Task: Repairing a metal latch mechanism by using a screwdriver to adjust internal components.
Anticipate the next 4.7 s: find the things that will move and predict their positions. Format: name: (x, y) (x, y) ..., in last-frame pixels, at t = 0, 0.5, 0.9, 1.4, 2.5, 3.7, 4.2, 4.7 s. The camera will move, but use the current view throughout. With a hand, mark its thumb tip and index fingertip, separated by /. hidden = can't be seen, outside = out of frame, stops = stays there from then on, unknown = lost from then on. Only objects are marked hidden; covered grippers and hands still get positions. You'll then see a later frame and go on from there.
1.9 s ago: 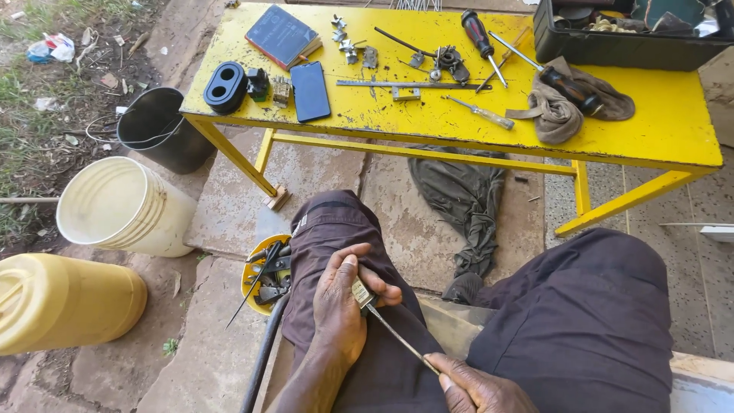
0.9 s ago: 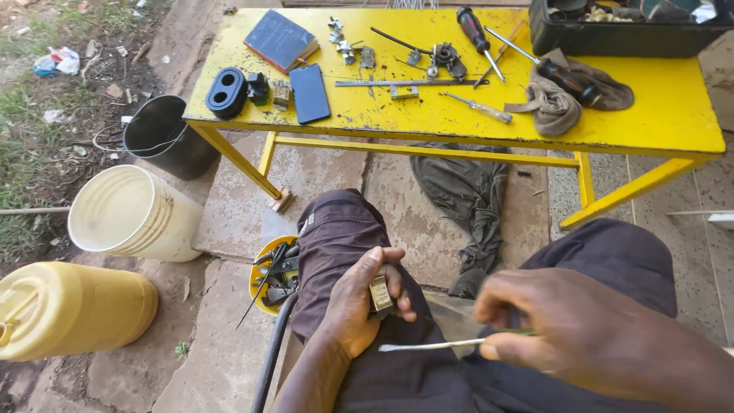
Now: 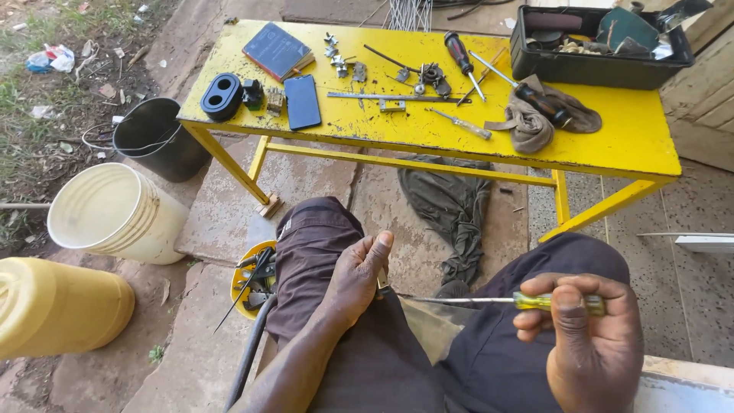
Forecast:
small metal latch with black end cap: (382, 282) (380, 282) (383, 286) (371, 283) (364, 273) (343, 269) (345, 280) (372, 303)
long screwdriver with translucent yellow-green handle: (510, 301) (494, 296) (475, 288) (410, 349) (524, 302) (424, 348) (460, 363) (494, 376)
left hand: (390, 236)/(384, 267) (382, 234)/(387, 267) (387, 239)/(386, 270) (376, 235)/(379, 268) (351, 216)/(375, 259) (320, 225)/(346, 252) (327, 233)/(358, 269) (366, 260)/(381, 298)
right hand: (564, 293)/(572, 289) (551, 290)/(562, 286) (517, 274)/(522, 274) (444, 301)/(440, 298) (625, 289)/(581, 327) (449, 368)/(432, 339) unknown

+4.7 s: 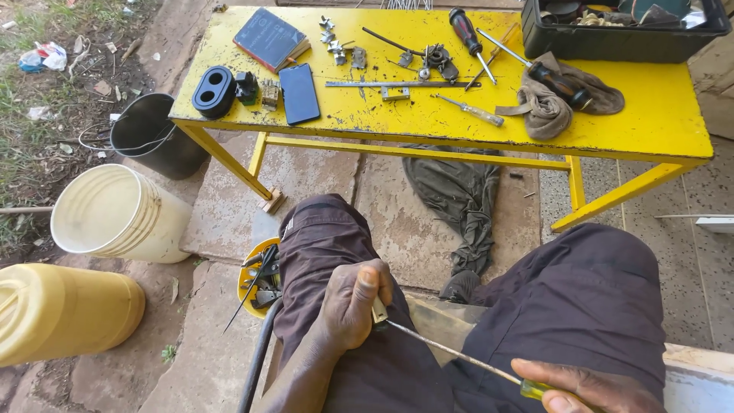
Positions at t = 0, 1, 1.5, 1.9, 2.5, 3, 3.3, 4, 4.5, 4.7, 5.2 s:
small metal latch with black end cap: (378, 312) (389, 331) (375, 333) (375, 318) (391, 189) (405, 70) (415, 54) (418, 64) (416, 62) (417, 63) (425, 91)
long screwdriver with translucent yellow-green handle: (510, 379) (489, 347) (466, 356) (452, 371) (466, 166) (474, 47) (470, 21) outside outside outside (503, 21)
left hand: (370, 268)/(388, 305) (407, 281)/(401, 328) (371, 267)/(396, 327) (352, 259)/(387, 302) (384, 186)/(389, 176) (389, 45)/(403, 61) (406, 6)/(424, 41) (420, 22)/(426, 60) (415, 22)/(426, 56) (416, 23)/(426, 55) (447, 54)/(434, 89)
right hand: (548, 391)/(517, 368) (499, 356)/(498, 351) (471, 360)/(494, 362) (457, 373)/(479, 406) (473, 193)/(468, 171) (482, 62)/(490, 47) (482, 38)/(489, 28) outside outside outside outside

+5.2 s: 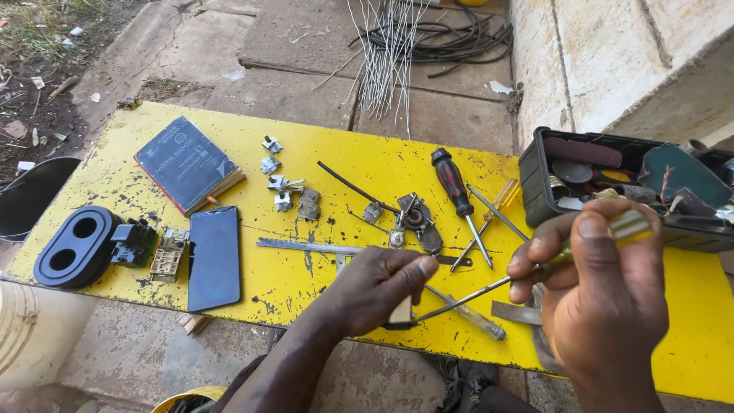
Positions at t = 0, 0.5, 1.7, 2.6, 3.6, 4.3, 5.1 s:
small metal latch with black end cap: (400, 311) (402, 318) (393, 275) (369, 262) (316, 266) (341, 276) (355, 290)
long screwdriver with translucent yellow-green handle: (530, 272) (517, 263) (532, 270) (499, 270) (449, 303) (444, 313) (419, 352)
left hand: (434, 262)/(413, 301) (426, 263)/(412, 306) (397, 223)/(408, 273) (355, 203)/(383, 250) (307, 199)/(330, 262) (338, 207)/(362, 269) (384, 239)/(371, 283)
right hand: (589, 220)/(593, 216) (556, 211)/(555, 211) (617, 234)/(604, 230) (560, 249)/(565, 242) (463, 319)/(451, 294) (464, 324)/(441, 305) (423, 358)/(442, 375)

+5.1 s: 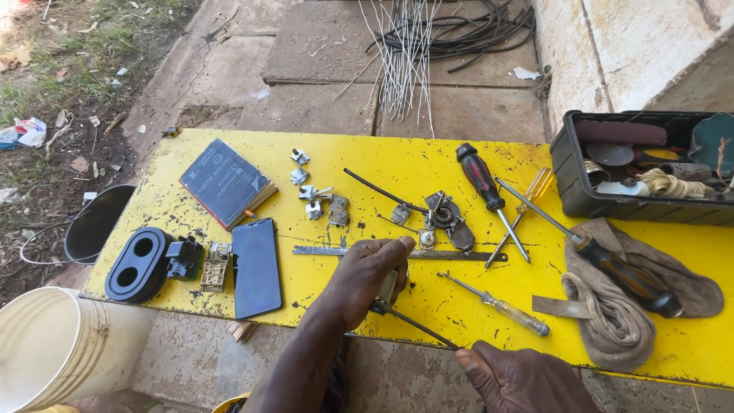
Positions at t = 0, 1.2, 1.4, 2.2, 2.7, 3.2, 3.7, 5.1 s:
small metal latch with black end cap: (387, 289) (416, 261) (434, 262) (449, 264) (447, 267) (371, 233) (424, 251) (404, 258)
long screwdriver with translucent yellow-green handle: (456, 349) (477, 275) (471, 261) (491, 258) (489, 263) (474, 261) (465, 249) (470, 260)
left hand: (411, 237)/(401, 281) (406, 197)/(416, 245) (430, 201)/(441, 227) (434, 205)/(433, 252) (437, 203)/(427, 255) (349, 188)/(359, 217) (396, 193)/(416, 234) (397, 193)/(415, 237)
right hand: (461, 355)/(483, 372) (439, 314)/(450, 293) (427, 288)/(444, 265) (443, 282)/(453, 266) (441, 286)/(453, 270) (487, 278)/(487, 290) (419, 279)/(441, 245) (448, 281)/(451, 271)

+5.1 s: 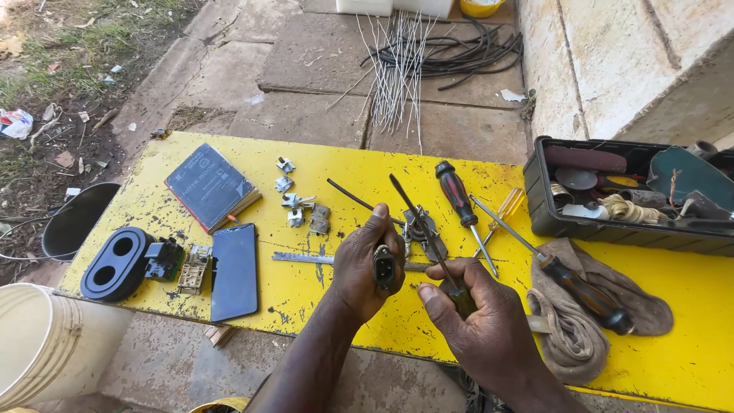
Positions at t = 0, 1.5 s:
small metal latch with black end cap: (384, 268) (364, 226)
left hand: (381, 206)/(395, 249) (382, 246)/(378, 227)
right hand: (425, 293)/(429, 283) (446, 291)/(442, 277)

